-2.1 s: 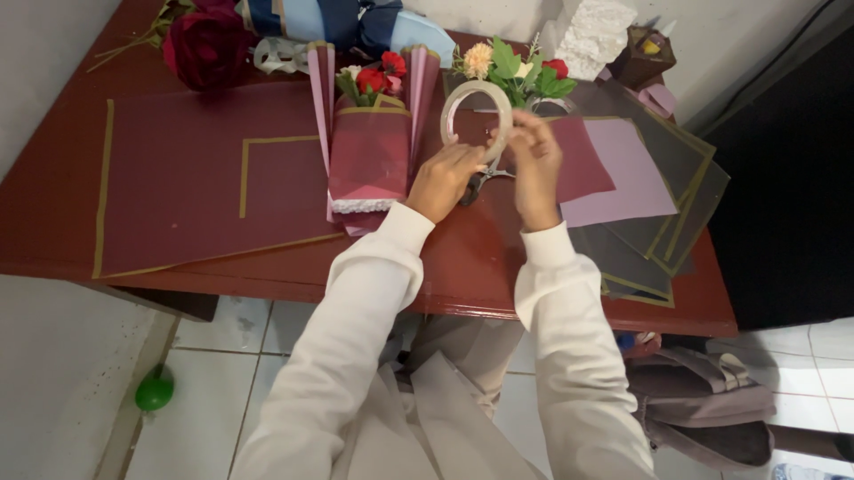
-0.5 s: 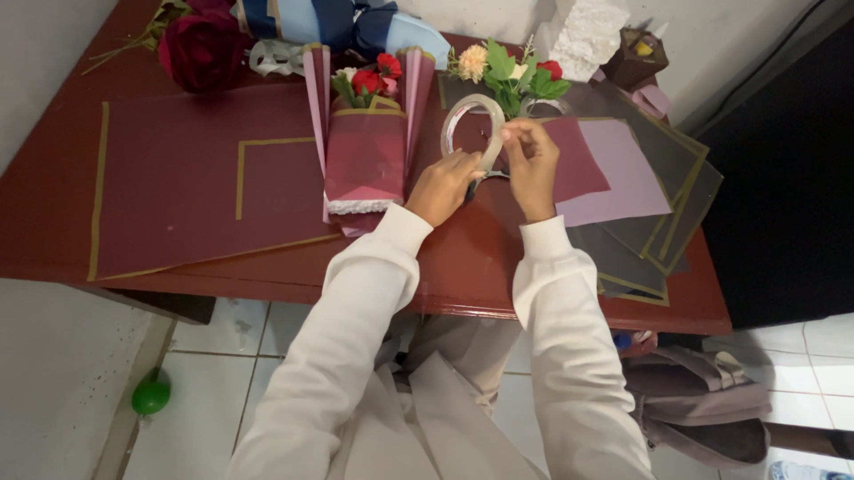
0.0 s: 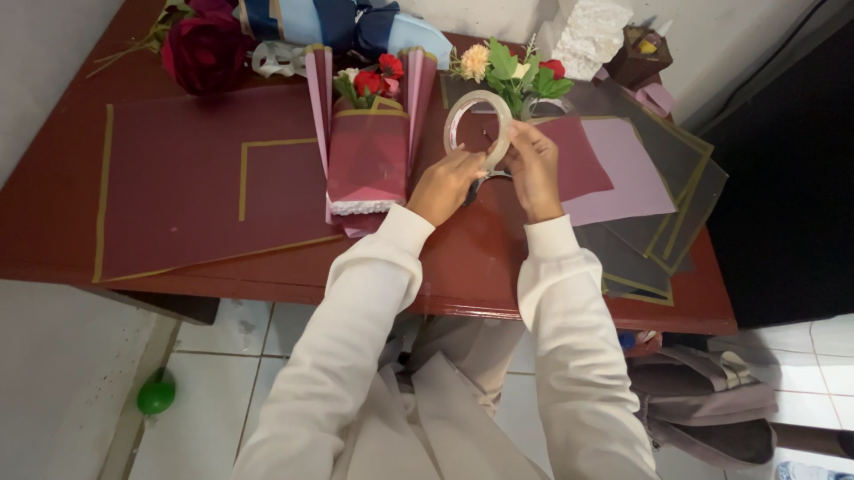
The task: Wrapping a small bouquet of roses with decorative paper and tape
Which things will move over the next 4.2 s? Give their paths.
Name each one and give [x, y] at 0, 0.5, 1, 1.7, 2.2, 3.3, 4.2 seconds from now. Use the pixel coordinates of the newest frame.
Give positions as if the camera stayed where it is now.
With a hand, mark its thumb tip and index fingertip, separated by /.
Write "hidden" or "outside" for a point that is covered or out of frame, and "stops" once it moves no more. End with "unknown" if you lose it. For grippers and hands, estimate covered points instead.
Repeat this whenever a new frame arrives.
roll of clear tape: [478, 128] [479, 131] [473, 132] [478, 130] [480, 134] [466, 146] [468, 147]
left hand: [486, 172]/[486, 157] [484, 172]/[487, 160] [483, 170]/[483, 157] [482, 172]/[485, 162] [488, 175]/[490, 161] [476, 180]/[472, 171] [472, 181]/[468, 174]
right hand: [512, 131]/[505, 123] [516, 129]/[505, 126] [508, 129]/[504, 121] [513, 130]/[501, 124] [514, 125]/[507, 126] [503, 144]/[504, 142] [509, 152]/[509, 148]

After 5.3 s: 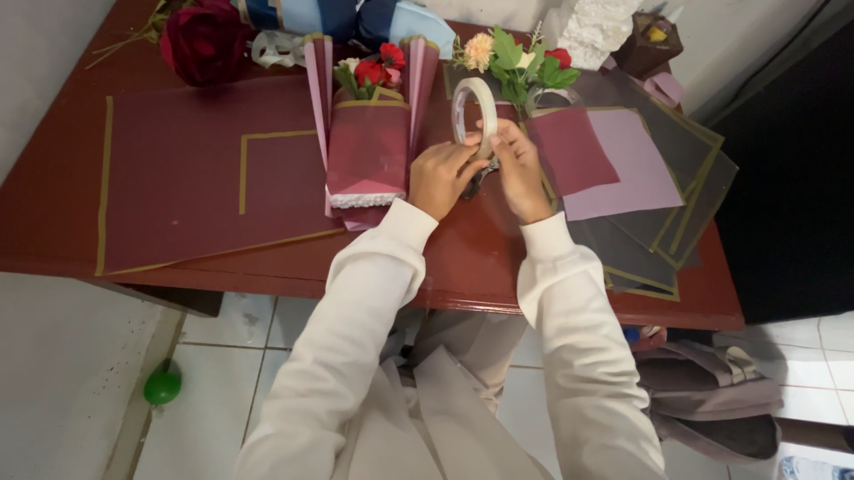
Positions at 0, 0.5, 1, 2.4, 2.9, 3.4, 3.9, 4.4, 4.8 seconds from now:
roll of clear tape: [474, 116] [474, 118] [474, 123] [476, 119] [466, 118] [470, 119] [474, 146] [467, 153] [466, 158]
left hand: [488, 165]/[476, 149] [489, 164]/[479, 151] [489, 164]/[480, 151] [483, 161]/[477, 150] [485, 156]/[473, 141] [485, 160]/[474, 146] [471, 150]/[475, 139] [485, 157]/[466, 148] [474, 149]/[459, 146]
right hand: [493, 136]/[479, 119] [495, 134]/[480, 124] [496, 134]/[481, 126] [495, 134]/[480, 122] [486, 133]/[485, 122] [491, 132]/[493, 128] [488, 137]/[482, 132] [491, 151]/[482, 144] [496, 155]/[482, 134]

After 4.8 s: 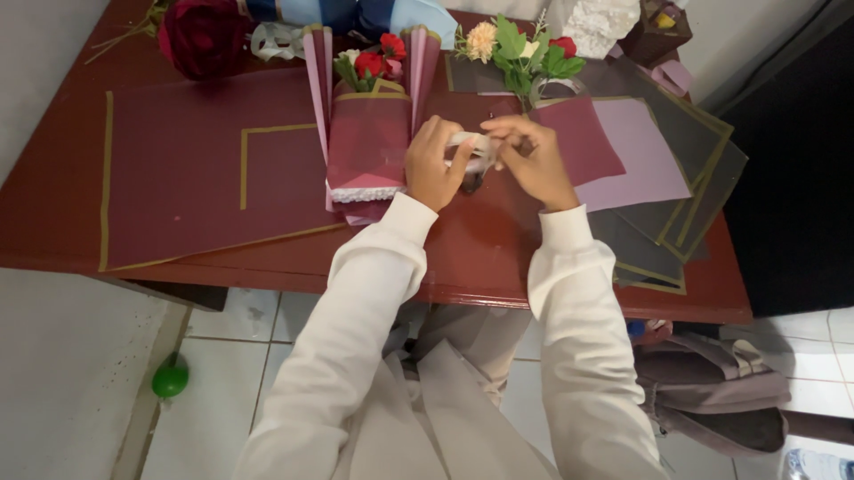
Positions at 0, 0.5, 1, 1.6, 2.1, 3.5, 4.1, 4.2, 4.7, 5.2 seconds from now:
roll of clear tape: [468, 151] [471, 177] [478, 168] [488, 177] [487, 188] [479, 201] [469, 210] [471, 211] [452, 206] [452, 202]
black-handled scissors: [484, 165] [484, 165] [484, 165] [484, 165] [484, 165] [509, 157] [487, 162] [490, 161] [530, 167] [504, 179]
left hand: [476, 142]/[461, 138] [476, 140]/[467, 148] [459, 126]/[465, 154] [481, 140]/[493, 159] [517, 190]/[498, 129] [498, 196]/[496, 163] [487, 222]/[480, 174] [487, 222]/[481, 174] [460, 197]/[465, 158] [444, 205]/[472, 152]
right hand: [499, 148]/[484, 126] [489, 146]/[487, 148] [551, 119]/[547, 132] [534, 116]/[535, 109] [489, 141]/[494, 136] [500, 140]/[523, 119] [495, 177]/[499, 140] [496, 173]/[499, 142] [516, 187]/[513, 140] [504, 218]/[504, 167]

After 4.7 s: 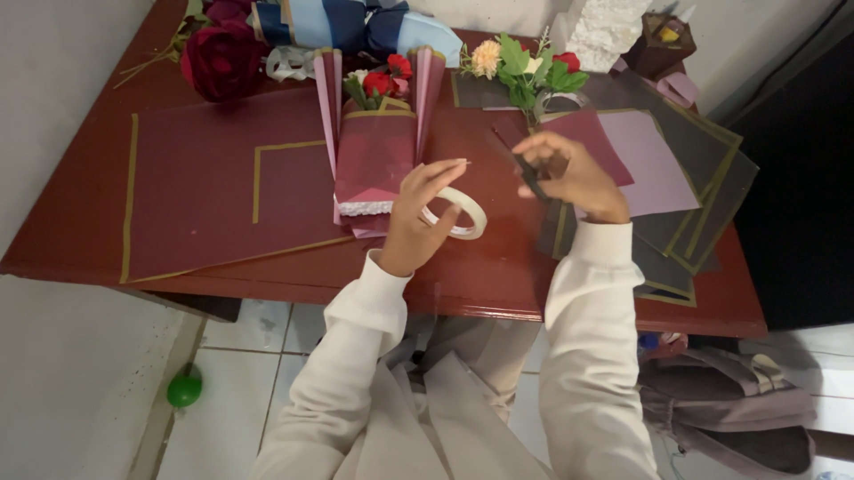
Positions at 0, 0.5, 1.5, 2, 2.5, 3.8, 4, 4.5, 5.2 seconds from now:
roll of clear tape: [454, 213] [455, 209] [455, 185] [456, 186] [458, 184] [474, 204] stops
black-handled scissors: [530, 175] [504, 187] [495, 171] [496, 172] [499, 171] [511, 195] stops
small maroon gold-edged wrapping sheet: [296, 181] [296, 181] [296, 181] [296, 181] [296, 181] [296, 181] [296, 181] [300, 168] [361, 147]
left hand: [462, 204]/[466, 166] [446, 212]/[472, 161] [473, 191]/[478, 155] [462, 183]/[480, 154] [466, 183]/[480, 154] [471, 210]/[448, 163] [442, 212]/[408, 172] [309, 197]/[275, 197] [361, 173]/[330, 141]
right hand: [518, 195]/[515, 149] [506, 226]/[506, 176] [509, 194]/[500, 163] [510, 190]/[506, 167] [514, 191]/[508, 165] [463, 178]/[466, 177] [515, 137]/[514, 134] [468, 164]/[474, 146] [424, 161]/[476, 109]

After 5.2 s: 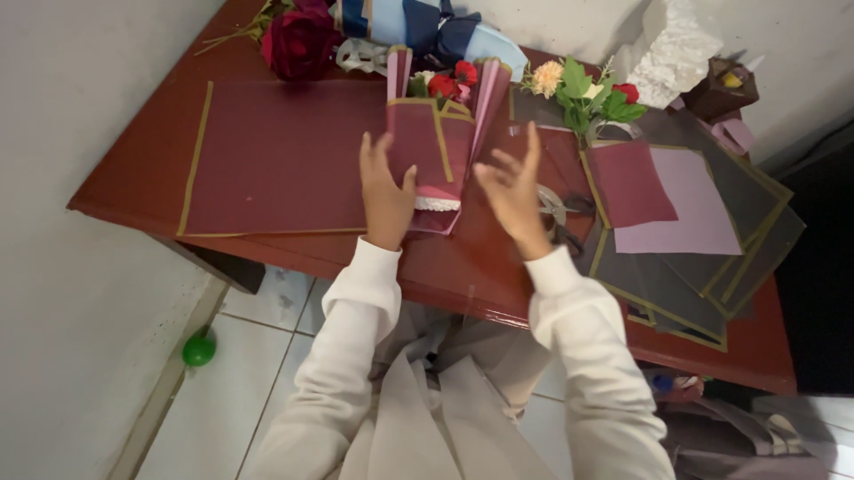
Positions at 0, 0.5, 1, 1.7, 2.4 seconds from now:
small maroon gold-edged wrapping sheet: [418, 144] [435, 137] [481, 127] [470, 131] [470, 132]
small rose bouquet in maroon and pink wrap: [439, 137] [454, 116] [539, 94] [512, 99] [514, 99]
left hand: [412, 170]/[390, 134] [428, 160]/[408, 148] [457, 158]/[439, 115] [450, 177]/[439, 146] [457, 192]/[443, 163]
right hand: [478, 166]/[536, 124] [453, 154]/[546, 121] [489, 147]/[571, 142] [488, 148]/[580, 122] [490, 150]/[582, 115]

